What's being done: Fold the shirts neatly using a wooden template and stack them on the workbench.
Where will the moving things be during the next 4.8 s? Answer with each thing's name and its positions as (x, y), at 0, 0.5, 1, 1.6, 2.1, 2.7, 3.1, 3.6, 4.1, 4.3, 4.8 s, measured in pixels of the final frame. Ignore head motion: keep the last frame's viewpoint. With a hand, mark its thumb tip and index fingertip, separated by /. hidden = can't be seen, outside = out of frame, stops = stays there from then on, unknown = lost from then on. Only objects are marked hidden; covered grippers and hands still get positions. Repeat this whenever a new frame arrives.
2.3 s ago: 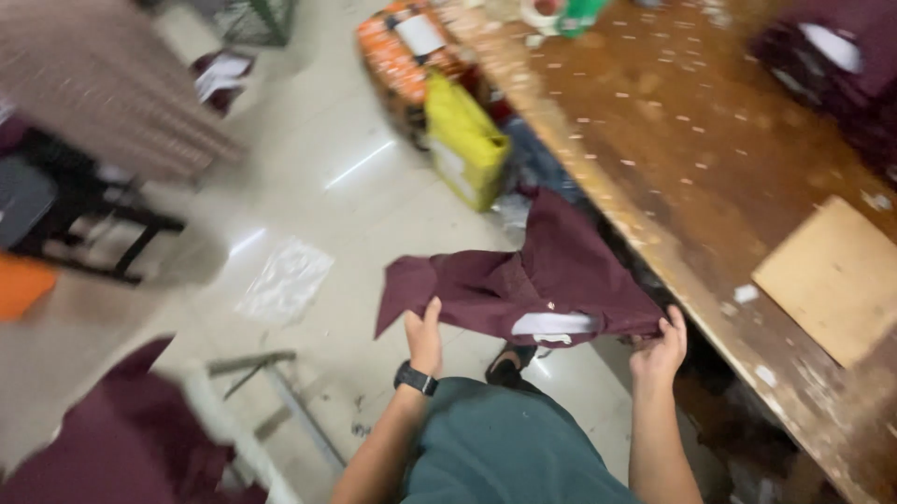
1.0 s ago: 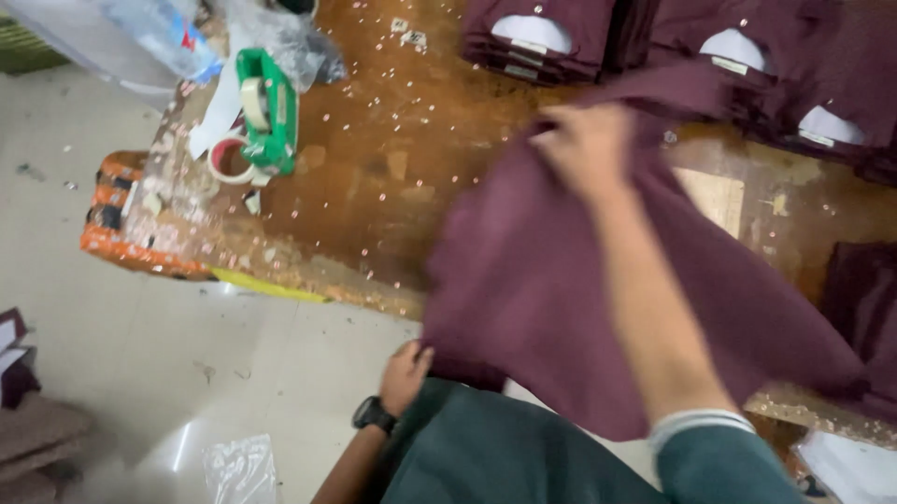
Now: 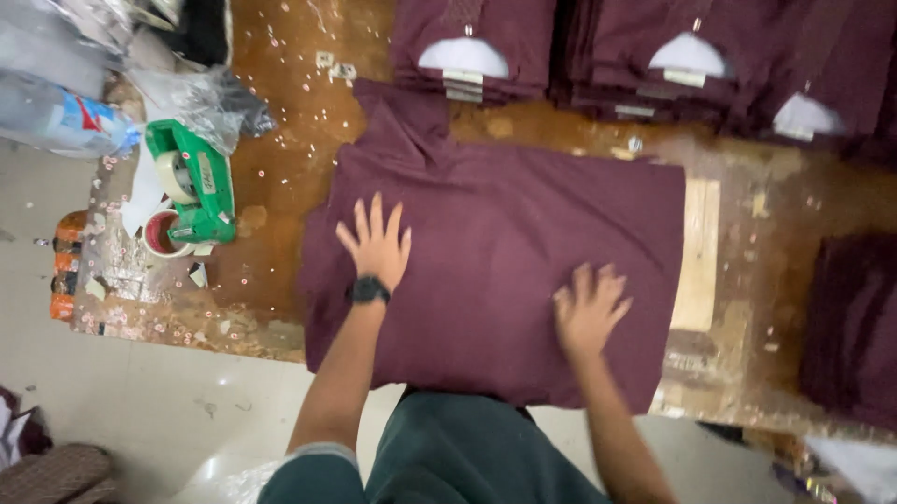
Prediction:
maroon shirt: (493, 266) (509, 285) (477, 277) (477, 277) (477, 277) (501, 252) (489, 269) (501, 291) (507, 253) stops
wooden folding template: (697, 255) (708, 243) (714, 244) (644, 202) (368, 255) (371, 236) stops
left hand: (407, 231)/(397, 205) (460, 274)/(448, 253) (556, 334)/(568, 310) (335, 338)/(320, 320) (277, 310)/(270, 302) (264, 346)/(272, 358) (345, 386)/(341, 366) (313, 356)/(295, 337) (385, 297)/(383, 275) (402, 307)/(407, 285) (407, 305)/(411, 284)
right hand: (562, 292)/(580, 267) (675, 303)/(697, 286) (718, 286)/(746, 294) (699, 286)/(702, 285) (403, 218)/(408, 208) (583, 393)/(602, 396) (581, 395)/(565, 379) (670, 395)/(669, 390) (546, 352)/(558, 355) (553, 340)/(557, 348) (657, 329)/(651, 320)

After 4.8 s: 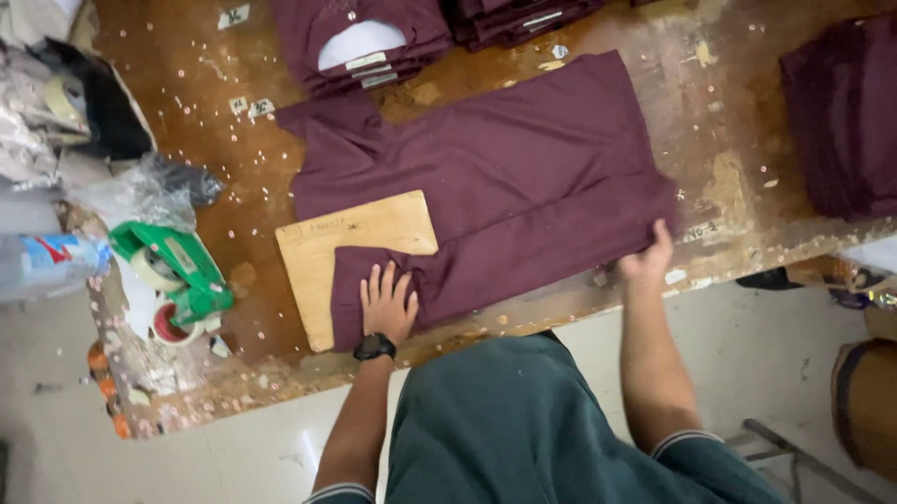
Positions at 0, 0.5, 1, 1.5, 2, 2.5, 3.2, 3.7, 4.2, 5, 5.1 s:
maroon shirt: (484, 203) (501, 195) (477, 175) (461, 194) (489, 234) (480, 243) (500, 233) (495, 245) (482, 242) (444, 267) (446, 265)
left hand: (414, 292)/(409, 272) (422, 285)/(414, 267) (333, 180)/(325, 184) (313, 181)/(304, 176) (345, 278)/(325, 270) (449, 265)/(438, 245) (585, 225)/(584, 200) (659, 229)/(654, 205) (678, 262)/(678, 227) (566, 278)/(550, 274) (567, 262)/(547, 253)
right hand: (652, 212)/(645, 206) (598, 230)/(602, 206) (605, 115)/(614, 88) (608, 117)/(603, 107) (639, 204)/(643, 189) (595, 214)/(594, 188) (706, 173)/(708, 151) (660, 183)/(648, 159) (644, 153)/(644, 138) (596, 215)/(572, 211) (586, 211)/(570, 209)

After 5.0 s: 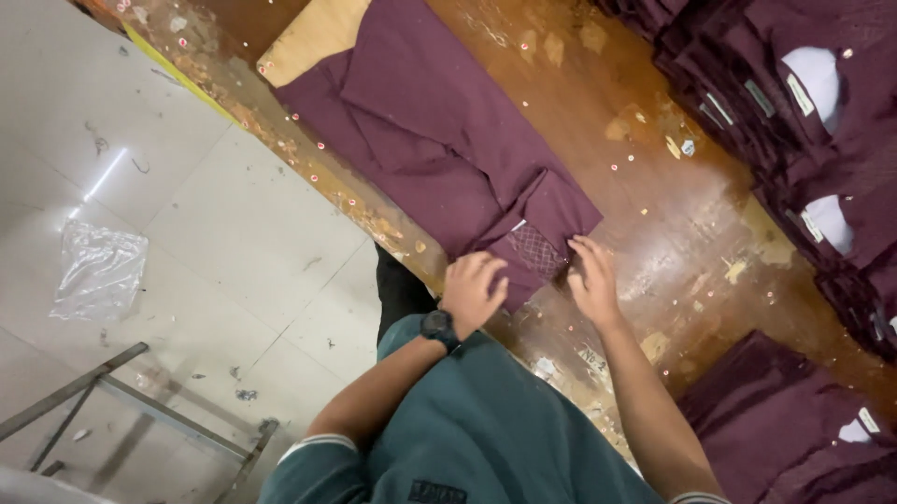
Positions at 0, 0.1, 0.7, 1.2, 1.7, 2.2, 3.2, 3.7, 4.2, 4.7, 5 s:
maroon shirt: (442, 154) (443, 155) (457, 160) (459, 165) (463, 161) (467, 160) (471, 167) (468, 170) (412, 120) (362, 78) (371, 79)
wooden folding template: (315, 36) (315, 36) (315, 36) (315, 36) (315, 36) (315, 36) (315, 36) (315, 36) (315, 36) (315, 36) (329, 20)
left hand: (504, 275)/(499, 259) (518, 267)/(515, 244) (537, 252)/(534, 243) (527, 260)/(530, 243) (532, 308)/(549, 292) (526, 309)/(545, 297) (524, 307)/(550, 293) (515, 329)/(526, 294) (463, 221)/(446, 200) (291, 93)/(296, 96) (295, 98)/(287, 108)
right hand: (574, 266)/(567, 242) (573, 255)/(566, 239) (575, 261)/(564, 243) (571, 272)/(577, 261) (563, 269)/(583, 263) (590, 258)/(603, 258) (588, 260)/(595, 258) (577, 292)/(575, 268) (500, 178)/(507, 175) outside (397, 6)/outside

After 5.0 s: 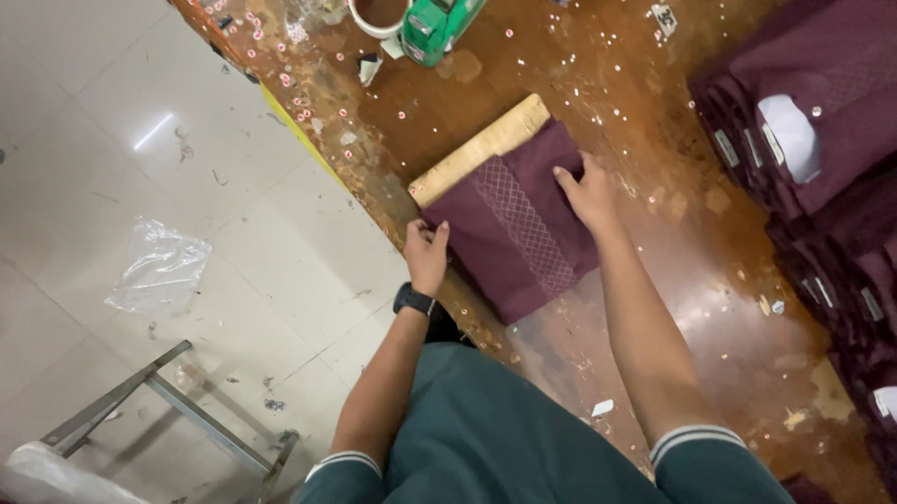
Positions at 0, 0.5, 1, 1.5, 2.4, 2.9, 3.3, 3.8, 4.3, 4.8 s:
maroon shirt: (516, 221) (547, 270) (567, 420) (558, 326) (553, 264) (543, 270) (540, 274) (581, 122) outside outside
wooden folding template: (479, 150) (557, 324) (552, 341) (545, 326) (668, 383) (722, 347) stops
left hand: (441, 225)/(427, 225) (459, 332)/(466, 319) (549, 385)/(550, 388) (534, 311)/(538, 303) (469, 273)/(454, 243) (470, 287)/(452, 281) (459, 253)/(446, 234) (523, 100)/(533, 79) outside outside
right hand: (558, 168)/(574, 151) (636, 281)/(627, 271) (586, 357)/(587, 352) (552, 336)/(544, 325) (635, 450)/(640, 450) (599, 273)/(616, 256) (584, 285)/(623, 257) (571, 192)/(576, 172) outside outside

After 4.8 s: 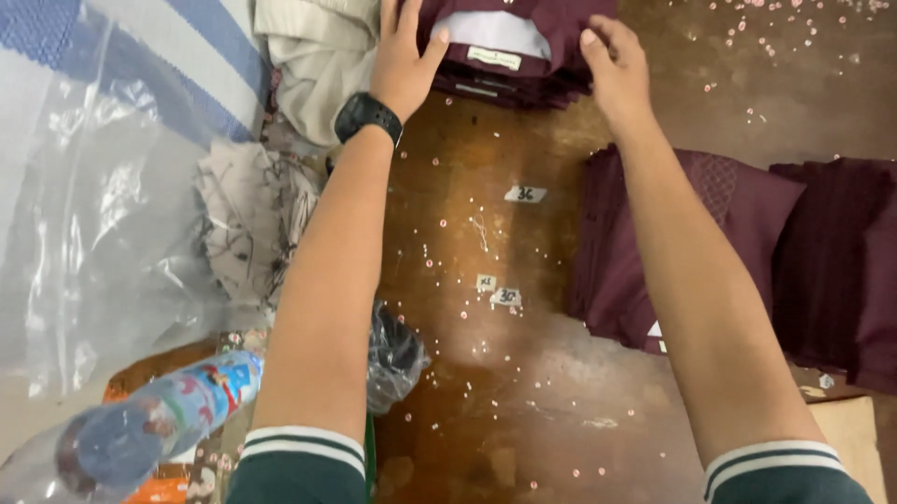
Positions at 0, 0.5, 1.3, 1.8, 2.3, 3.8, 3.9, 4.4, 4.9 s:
maroon shirt: (505, 28) (534, 0) hidden hidden hidden hidden hidden hidden hidden
left hand: (446, 29)/outside (531, 356)/(531, 323) outside outside outside outside outside outside outside
right hand: (591, 37)/(593, 19) (528, 408)/(526, 373) outside outside outside outside outside outside outside

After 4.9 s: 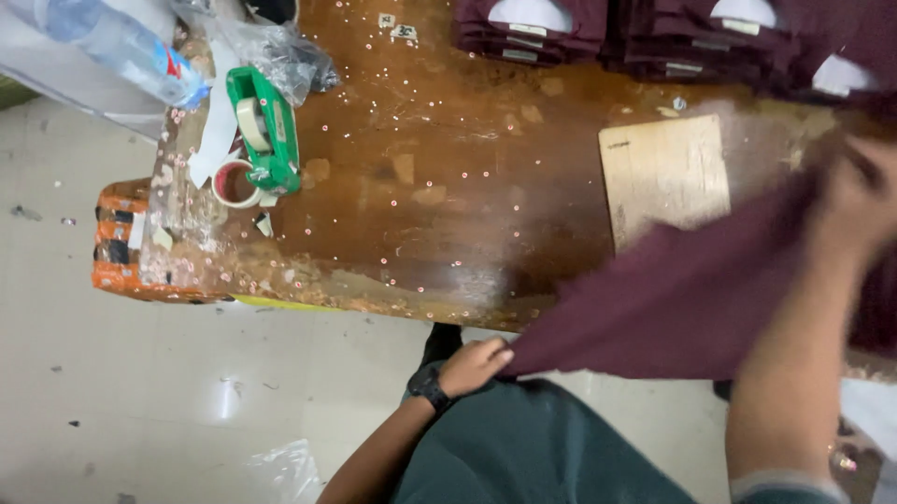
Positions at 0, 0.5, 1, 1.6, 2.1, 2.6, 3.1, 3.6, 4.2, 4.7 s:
wooden folding template: (666, 179) (666, 179) (666, 179) (715, 220) (714, 210) (824, 146) (429, 235) (421, 217) stops
maroon shirt: (701, 301) (519, 203) (556, 198) (572, 205) (549, 207) (549, 207) (549, 207) (549, 207) (551, 217) (566, 232)
left hand: (510, 356)/(501, 360) (378, 284)/(365, 262) (464, 180)/(458, 155) (573, 232)/(575, 209) (618, 262)/(632, 239) (412, 287)/(401, 271) (339, 276)/(332, 260) (337, 255)/(330, 240) (397, 329)/(384, 313) (395, 329)/(383, 318)
right hand: (780, 126)/(789, 111) (490, 216)/(498, 181) (622, 219)/(645, 201) (735, 255)/(746, 249) (757, 227)/(755, 232) outside (457, 181)/(460, 172) (560, 290)/(573, 271) (649, 351)/(622, 341) (705, 353)/(710, 354)

